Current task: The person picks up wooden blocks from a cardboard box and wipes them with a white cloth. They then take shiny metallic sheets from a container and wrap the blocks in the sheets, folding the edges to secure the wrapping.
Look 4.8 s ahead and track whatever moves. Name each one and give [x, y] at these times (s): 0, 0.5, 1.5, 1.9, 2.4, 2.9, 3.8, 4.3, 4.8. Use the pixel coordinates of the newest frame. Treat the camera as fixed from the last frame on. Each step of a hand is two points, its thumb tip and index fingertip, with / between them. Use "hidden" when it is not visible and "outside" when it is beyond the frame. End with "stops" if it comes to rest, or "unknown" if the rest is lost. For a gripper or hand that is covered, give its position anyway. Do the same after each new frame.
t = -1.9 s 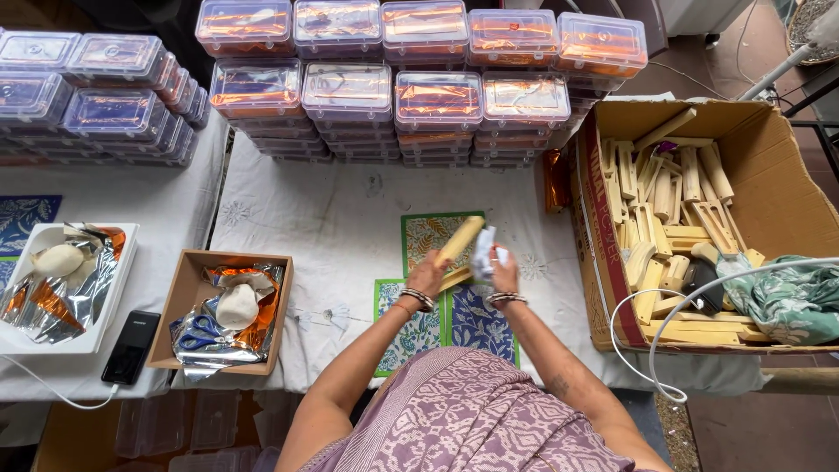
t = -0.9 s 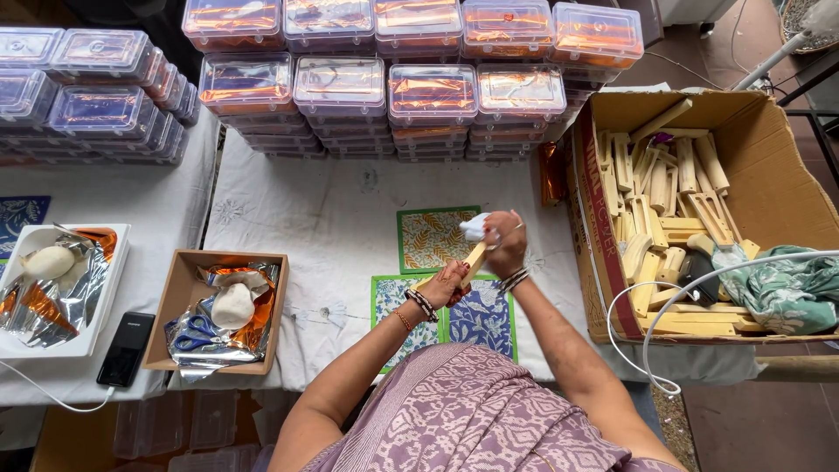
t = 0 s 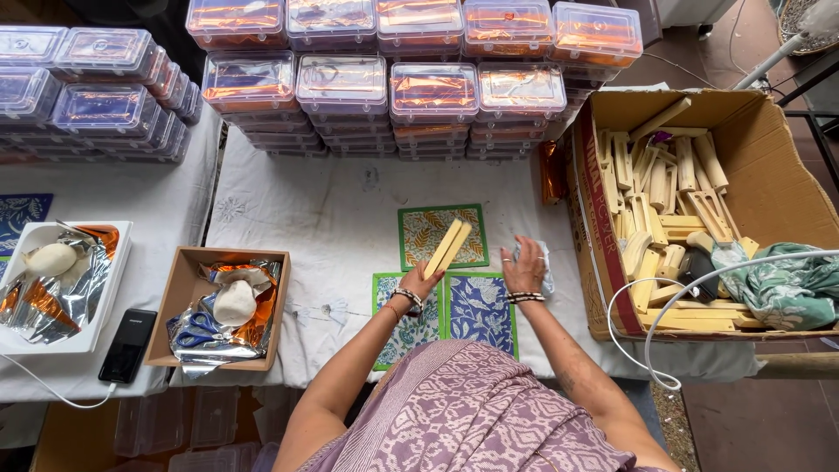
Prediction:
hinged pale wooden block: [447, 248] [468, 235] [446, 248] [442, 280] [448, 278] [450, 285] [439, 264] stops
orange and silver foil sheet: [246, 309] [246, 309] [246, 309] [246, 309] [246, 309] [246, 309] [246, 309] [248, 291] [249, 280]
left hand: [444, 271]/[432, 272] [448, 245]/[447, 248] [441, 268]/[417, 235] [437, 288]/[438, 264] [436, 286]/[438, 272] [441, 292]/[440, 267] [334, 255]/[326, 244] [265, 295]/[260, 288] [228, 269]/[227, 275]
right hand: [502, 250]/[517, 236] [481, 237]/[471, 232] [458, 258]/[457, 241] [447, 290]/[448, 263] [468, 291]/[456, 268] [461, 294]/[458, 270] [468, 271]/[456, 252] stops

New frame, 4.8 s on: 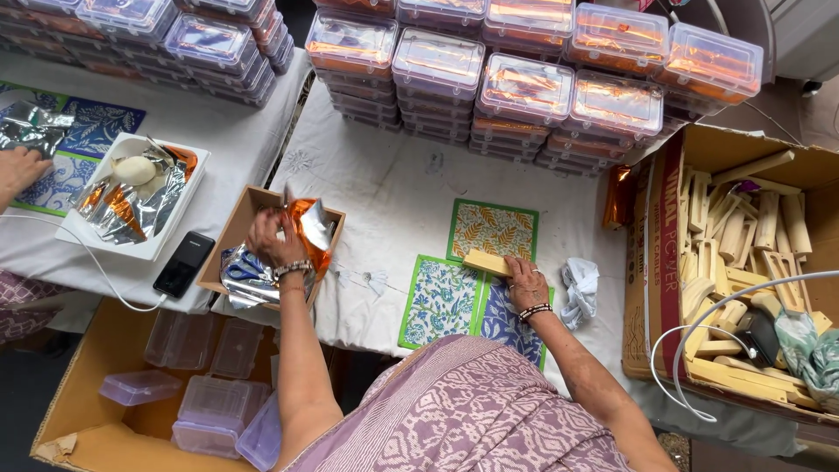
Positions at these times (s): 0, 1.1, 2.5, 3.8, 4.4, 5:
hinged pale wooden block: [488, 262] [492, 250] [545, 232] [492, 227] stops
orange and silver foil sheet: [305, 231] [490, 159] [504, 212] [499, 197] [500, 194] [501, 189]
left hand: [287, 215]/[285, 221] [497, 192]/[507, 190] [502, 257]/[509, 232] [475, 247]/[473, 241] [474, 240]/[473, 235] [478, 225]/[479, 220]
right hand: [510, 279]/[508, 256] [511, 266]/[515, 244] [547, 252]/[565, 239] [517, 250]/[510, 222] [503, 248]/[508, 221] [524, 237]/[509, 218]

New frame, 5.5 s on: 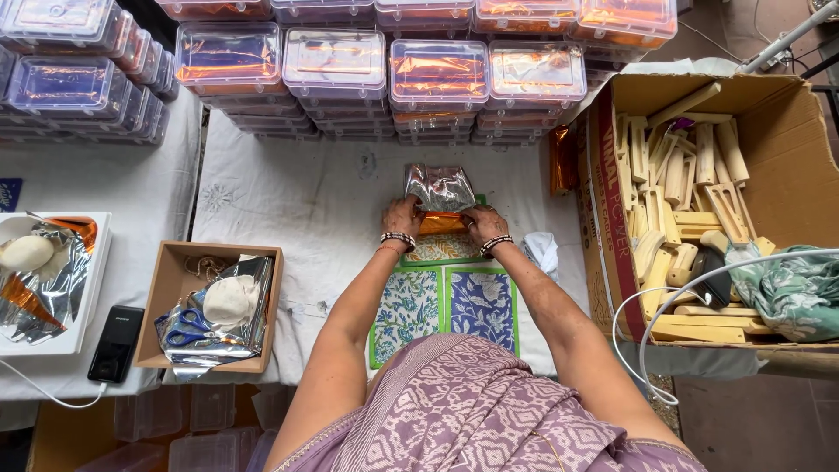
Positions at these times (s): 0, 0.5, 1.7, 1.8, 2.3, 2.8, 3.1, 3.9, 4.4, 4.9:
orange and silver foil sheet: [440, 199] [444, 200] [441, 207] [442, 206] [442, 205] [442, 220] [440, 216] [440, 209] [459, 221] [469, 261]
left hand: [419, 215]/[420, 205] [421, 229]/[430, 213] [423, 219]/[421, 214] [423, 215]/[423, 213] [421, 223]/[423, 208] [419, 220]/[424, 213] [421, 225]/[426, 212] [423, 200]/[424, 197] [424, 215]/[431, 202] [451, 266]/[470, 220]
right hand: [462, 217]/[460, 212] [478, 207]/[477, 198] [470, 222]/[460, 213] [468, 222]/[461, 213] [461, 224]/[461, 209] [460, 220]/[463, 218] [458, 226]/[458, 212] [462, 223]/[455, 200] [481, 228]/[466, 230] [494, 265]/[469, 271]

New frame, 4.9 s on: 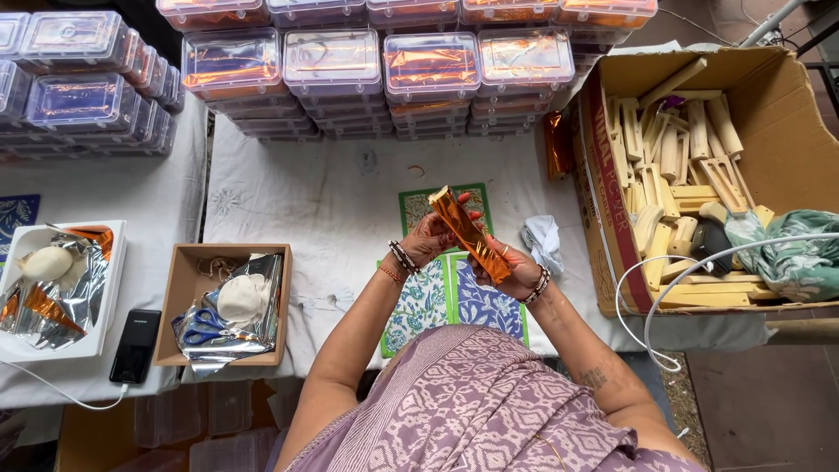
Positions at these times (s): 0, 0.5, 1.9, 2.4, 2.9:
orange and silver foil sheet: [469, 235] [460, 234] [464, 239] [555, 170] [549, 146]
left hand: [452, 238]/[467, 196] [442, 234]/[446, 216] [434, 226]/[434, 219] [414, 254]/[416, 253] [413, 263]/[416, 261]
right hand: [493, 237]/[469, 246] [482, 240]/[470, 230] [488, 261]/[488, 230] [557, 191]/[568, 181] [543, 165]/[555, 156]

